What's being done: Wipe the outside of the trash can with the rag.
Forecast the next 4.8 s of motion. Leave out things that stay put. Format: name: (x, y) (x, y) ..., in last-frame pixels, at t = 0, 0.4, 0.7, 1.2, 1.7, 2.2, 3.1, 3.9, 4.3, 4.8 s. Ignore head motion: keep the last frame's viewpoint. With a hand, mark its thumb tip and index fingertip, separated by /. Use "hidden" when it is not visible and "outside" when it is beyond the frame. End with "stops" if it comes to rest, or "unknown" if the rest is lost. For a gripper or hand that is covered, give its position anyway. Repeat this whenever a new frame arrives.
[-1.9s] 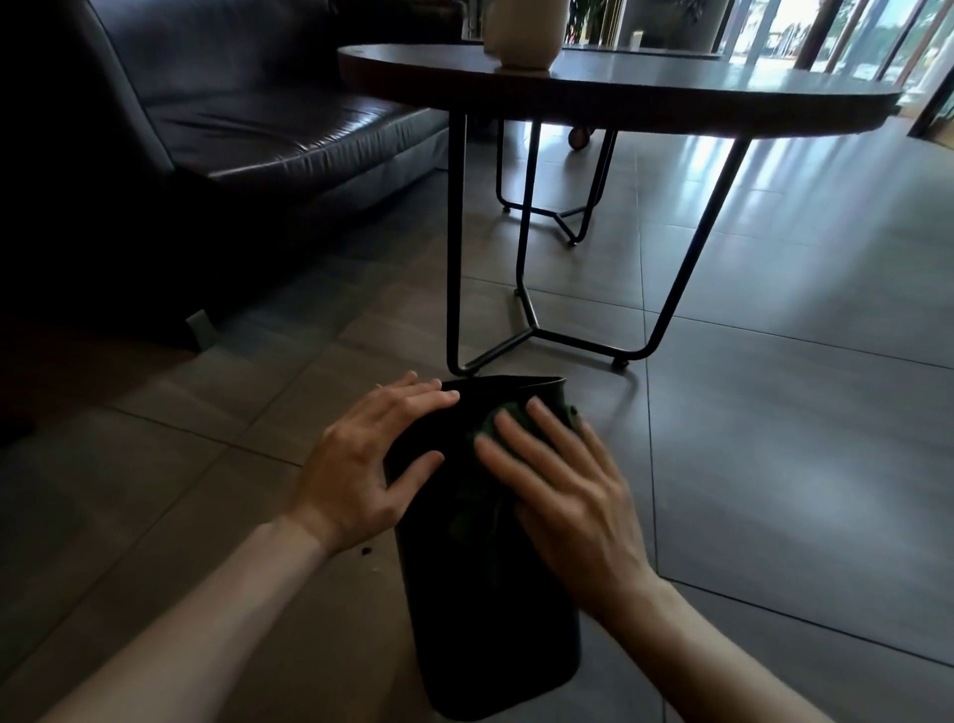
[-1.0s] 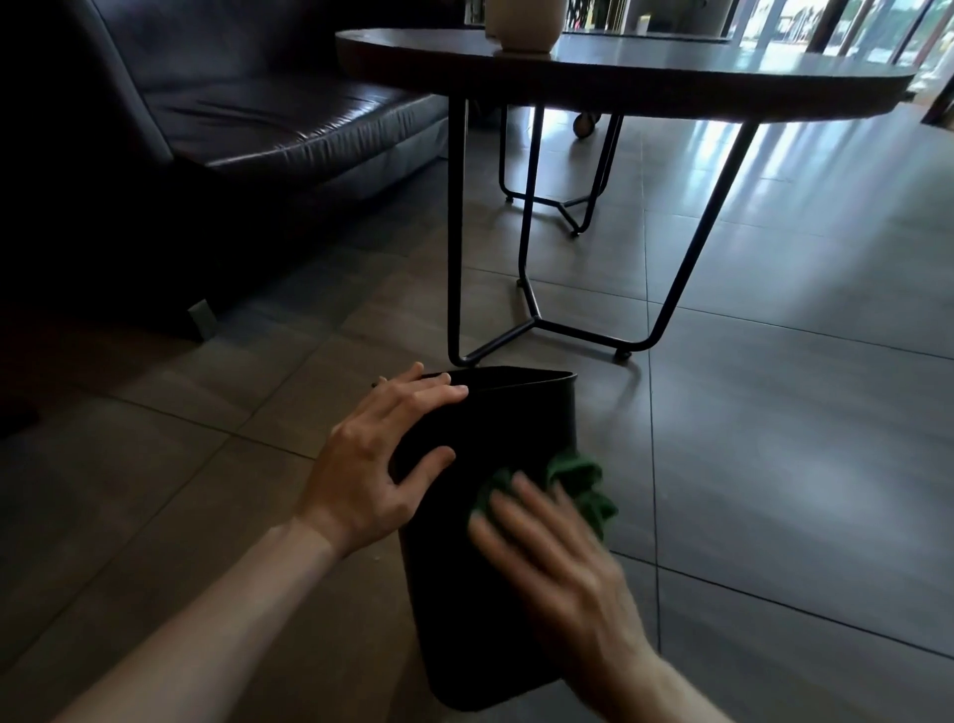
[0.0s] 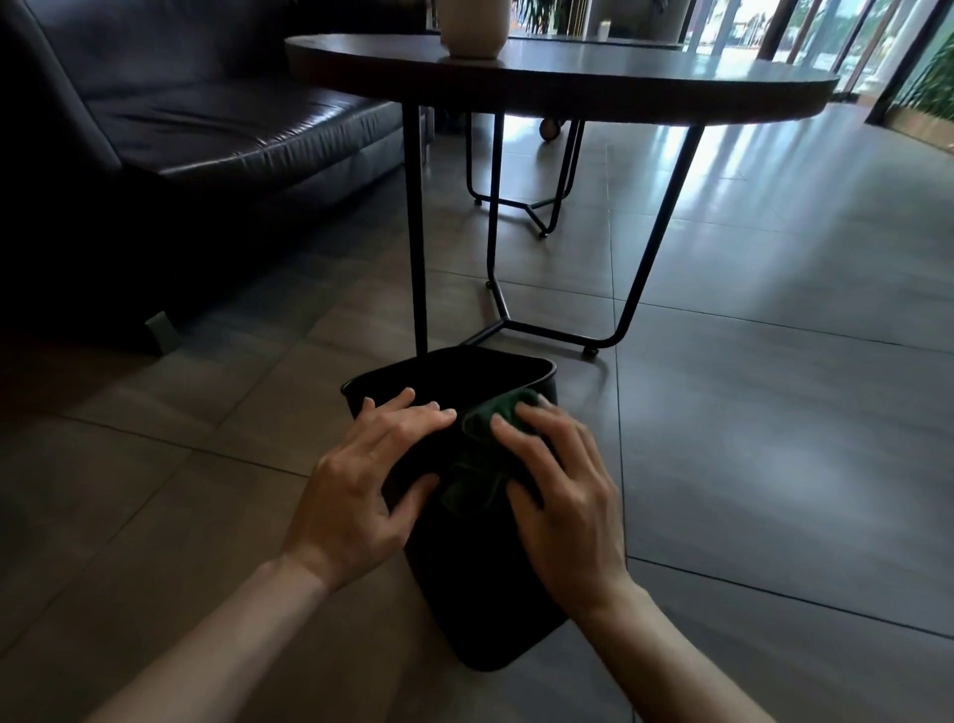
black trash can: (465, 507) (465, 496) (460, 499) (463, 499) (466, 496) (455, 506) (499, 490) (504, 486) (505, 478) (505, 492)
green rag: (492, 440) (540, 540) (519, 460) (531, 466) (569, 599) (568, 449) (493, 490) (607, 506) (574, 538) (575, 451)
left hand: (432, 476)/(444, 412) (438, 482)/(450, 418) (440, 499)/(456, 435) (442, 490)/(455, 427) (444, 474)/(447, 420) (398, 514)/(410, 467) (464, 508)/(473, 431) (435, 501)/(433, 482) (418, 498)/(426, 474) (618, 553)/(587, 393)
right hand: (515, 467)/(503, 420) (552, 589)/(538, 537) (539, 501)/(532, 448) (560, 491)/(555, 444) (579, 616)/(565, 577) (582, 429)/(525, 387) (498, 481)/(479, 452) (618, 499)/(571, 444) (596, 539)/(559, 493) (593, 470)/(584, 400)

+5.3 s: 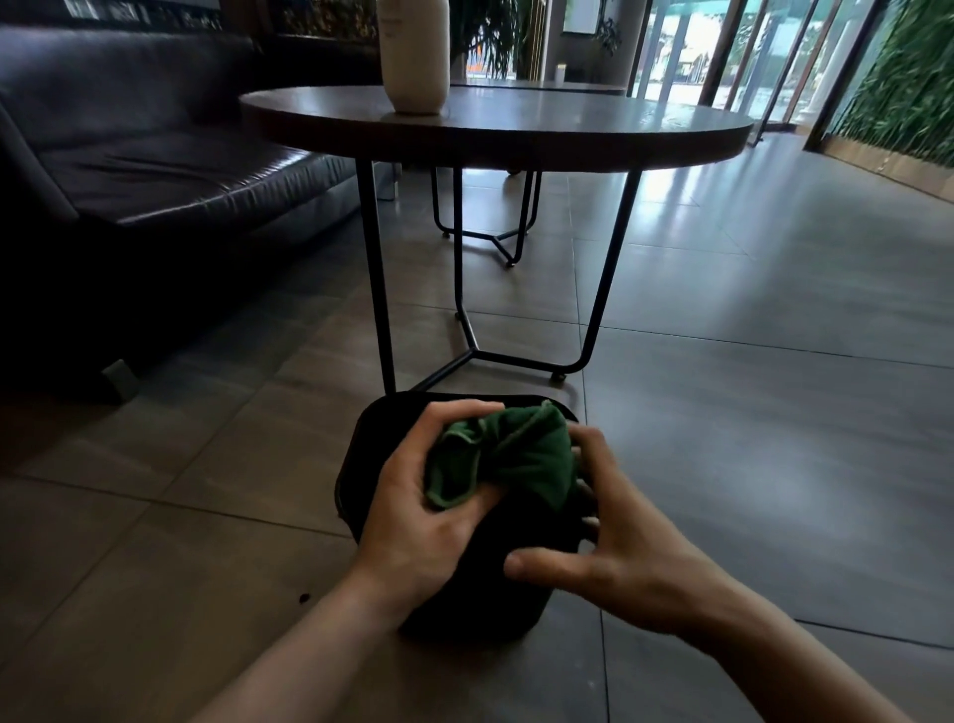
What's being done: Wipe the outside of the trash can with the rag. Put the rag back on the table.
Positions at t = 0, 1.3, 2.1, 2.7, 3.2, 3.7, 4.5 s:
green rag: (504, 459) (519, 409) outside hidden hidden outside outside
left hand: (514, 479)/(500, 418) (462, 415)/(470, 370) outside unknown
right hand: (507, 565)/(532, 429) (589, 452)/(561, 402) outside unknown

